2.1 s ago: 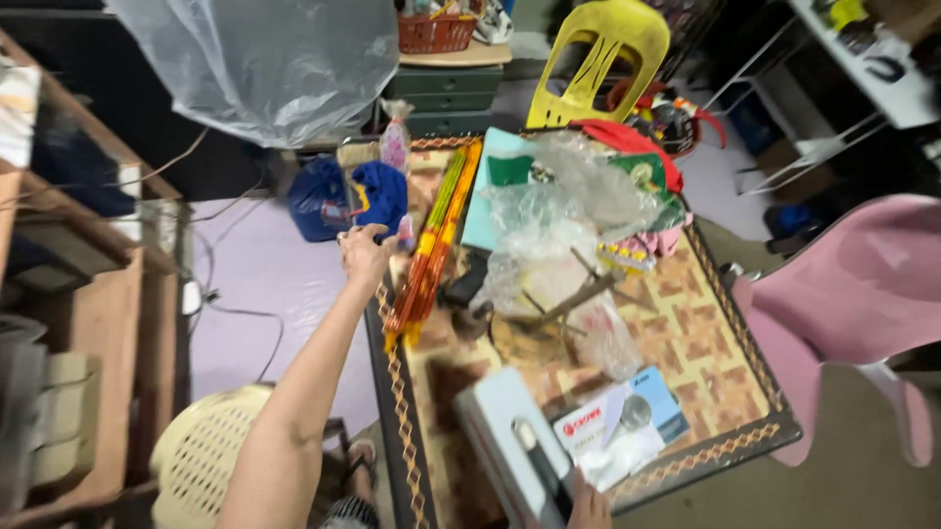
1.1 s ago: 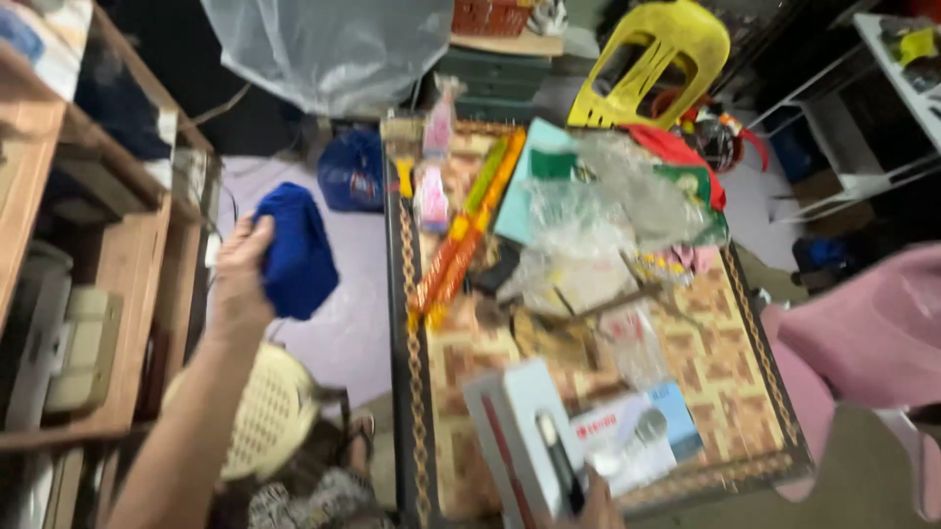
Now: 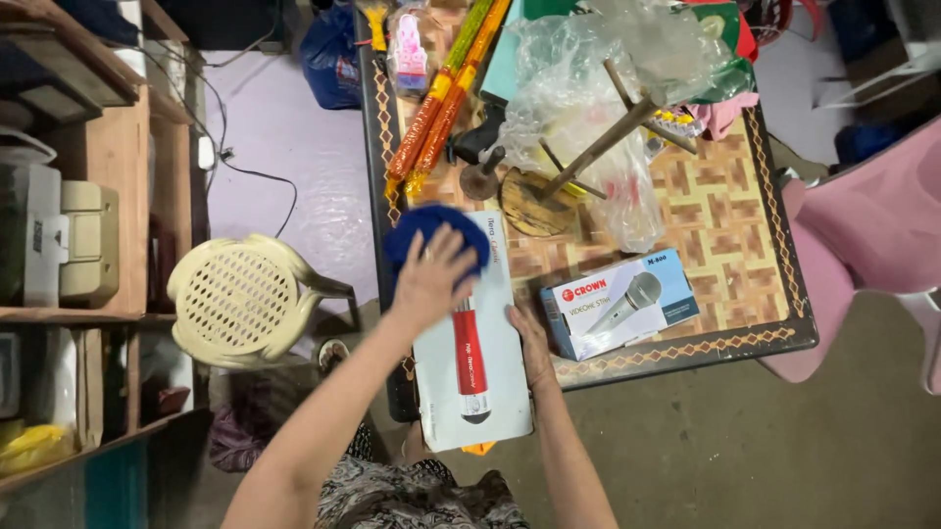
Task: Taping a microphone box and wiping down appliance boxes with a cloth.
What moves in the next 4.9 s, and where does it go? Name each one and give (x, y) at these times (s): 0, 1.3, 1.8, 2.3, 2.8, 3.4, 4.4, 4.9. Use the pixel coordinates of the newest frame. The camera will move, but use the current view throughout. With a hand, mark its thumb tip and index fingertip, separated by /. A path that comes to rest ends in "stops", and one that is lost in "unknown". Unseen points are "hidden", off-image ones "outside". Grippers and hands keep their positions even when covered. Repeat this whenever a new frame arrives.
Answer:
blue cloth: (437, 244) (453, 227) (462, 340) (369, 386) (419, 383) (386, 229) (414, 322) (429, 336)
white appliance box with red wand picture and handle: (468, 332) (451, 335) (445, 319) (456, 322) (491, 345) (468, 369) (496, 397) (500, 403)
left hand: (475, 283)/(472, 254) (499, 245)/(490, 214) (492, 396)/(493, 369) (363, 411)/(356, 390) (436, 456)/(433, 430) (394, 219)/(381, 202) (418, 294)/(433, 280) (464, 364)/(464, 338)
right hand: (513, 309)/(504, 300) (506, 312)/(502, 307) (512, 311)/(499, 302) (481, 312)/(504, 294) (536, 343)/(497, 331) (506, 372)/(506, 319) (471, 414)/(523, 364) (475, 398)/(499, 346)

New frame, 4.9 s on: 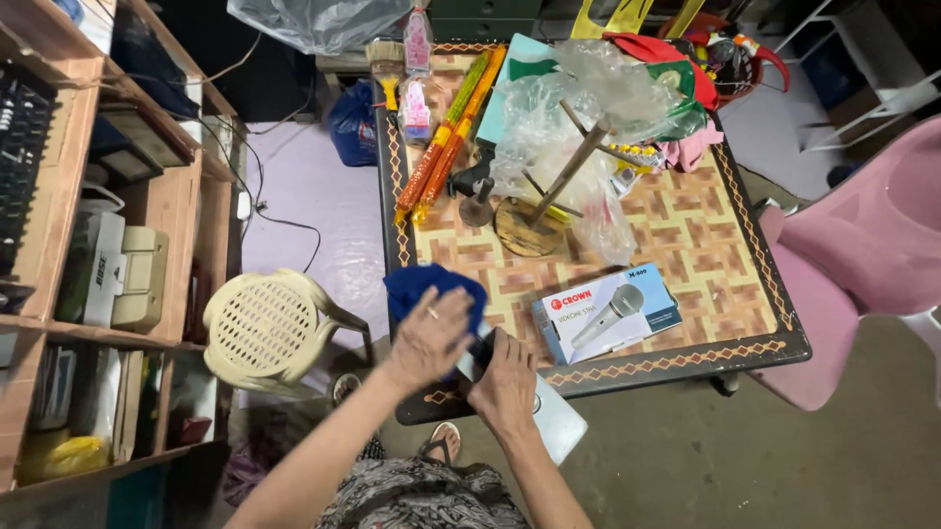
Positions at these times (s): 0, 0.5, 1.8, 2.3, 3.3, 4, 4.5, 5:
blue cloth: (432, 304) (345, 292) (500, 398) (539, 387) (529, 338) (398, 336) (503, 323) (512, 345)
white appliance box with red wand picture and handle: (500, 382) (464, 360) (458, 328) (457, 322) (429, 343) (407, 360) (392, 367) (397, 368)
left hand: (465, 337)/(465, 314) (318, 254)/(323, 266) (498, 373)/(512, 343) (412, 348)/(502, 317) (357, 312)/(336, 317) (323, 360)/(320, 353) (321, 370)/(309, 364) (321, 382)/(313, 372)
right hand: (477, 379)/(498, 328) (473, 361)/(498, 325) (502, 410)/(543, 364) (555, 396)/(558, 392) (533, 353)/(552, 329) (419, 372)/(407, 343) (485, 372)/(493, 328) (508, 375)/(517, 356)

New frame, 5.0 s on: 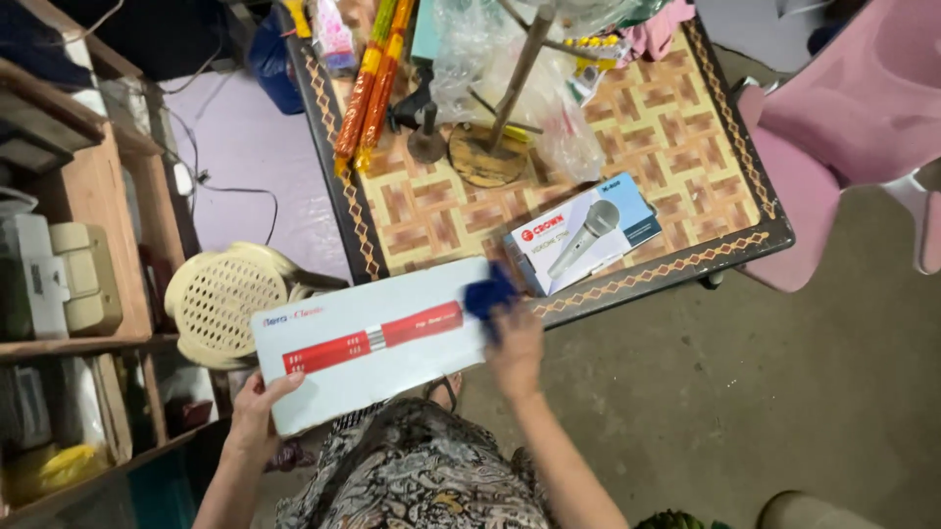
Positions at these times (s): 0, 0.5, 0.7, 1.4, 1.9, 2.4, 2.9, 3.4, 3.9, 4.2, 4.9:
blue cloth: (490, 298) (559, 290) (350, 358) (525, 290) (371, 388) (539, 305) (555, 293) (553, 289) (553, 285) (554, 287) (591, 275)
white appliance box with red wand picture and handle: (375, 344) (391, 340) (415, 347) (408, 352) (443, 348) (410, 354) (420, 331) (418, 330) (419, 331) (420, 332) (450, 333)
left hand: (295, 376)/(288, 365) (322, 413)/(265, 349) (338, 421)/(273, 349) (342, 424)/(290, 346) (366, 421)/(333, 346) (320, 414)/(281, 332) (319, 371)/(309, 284) (441, 349)/(416, 314) (440, 345)/(420, 320) (462, 332)/(433, 320) (459, 302)/(443, 313)
right hand: (490, 329)/(496, 308) (572, 284)/(577, 271) (368, 406)/(361, 354) (522, 304)/(527, 289) (378, 432)/(372, 402) (544, 304)/(552, 291) (540, 308)/(560, 279) (540, 302)/(562, 275) (538, 302)/(560, 276) (540, 304)/(560, 277) (576, 294)/(598, 267)

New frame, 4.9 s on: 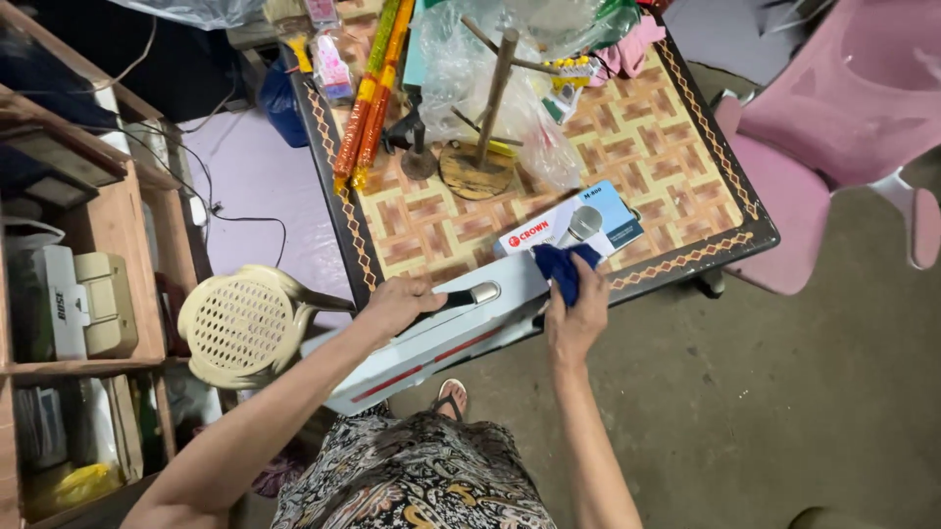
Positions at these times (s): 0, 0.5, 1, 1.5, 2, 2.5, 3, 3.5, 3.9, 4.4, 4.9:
blue cloth: (565, 269) (432, 345) (544, 316) (480, 303) (374, 271) (425, 282) (419, 282) (426, 270) (533, 329) (568, 348) (430, 348)
white appliance box with red wand picture and handle: (434, 329) (440, 326) (418, 325) (395, 290) (399, 298) (394, 316) (403, 321) (397, 322) (407, 343) (425, 300) (430, 320)
left hand: (443, 301)/(429, 314) (443, 308)/(429, 309) (435, 333)/(422, 307) (387, 330)/(395, 310) (375, 333)/(383, 312) (362, 372)/(368, 353) (374, 388)/(382, 370) (364, 385)/(371, 369) (402, 339)/(419, 317) (366, 274)/(373, 264) (368, 282)/(373, 278)
right hand: (552, 288)/(570, 260) (420, 391)/(416, 357) (548, 334)/(553, 312) (526, 344)/(501, 309) (385, 296)/(360, 257) (432, 311)/(413, 274) (390, 309)/(377, 279) (422, 298)/(415, 265) (545, 326)/(553, 306) (624, 339)/(594, 321) (411, 384)/(387, 364)

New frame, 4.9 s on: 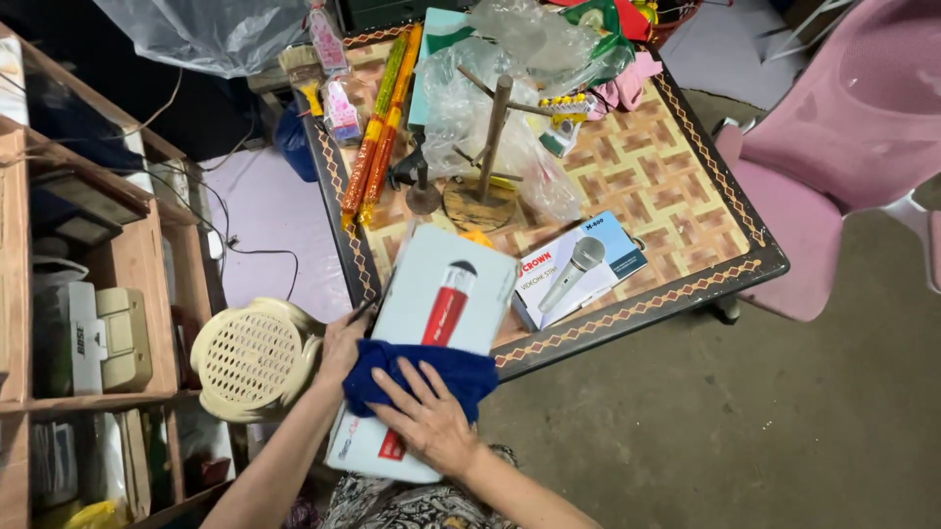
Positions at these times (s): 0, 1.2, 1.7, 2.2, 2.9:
blue cloth: (421, 379) (439, 394) (460, 261) (467, 438) (498, 218)
white appliance box with red wand picture and handle: (426, 350) (381, 339) (415, 365) (376, 303) (451, 367)
left hand: (365, 313)/(371, 309) (353, 322)/(379, 330) (388, 328)/(408, 336) (335, 298)/(355, 301) (416, 311)/(432, 324)
right hand: (401, 416)/(377, 396) (450, 397)/(442, 368) (464, 258)/(468, 233) (476, 389)/(472, 375) (501, 250)/(480, 248)

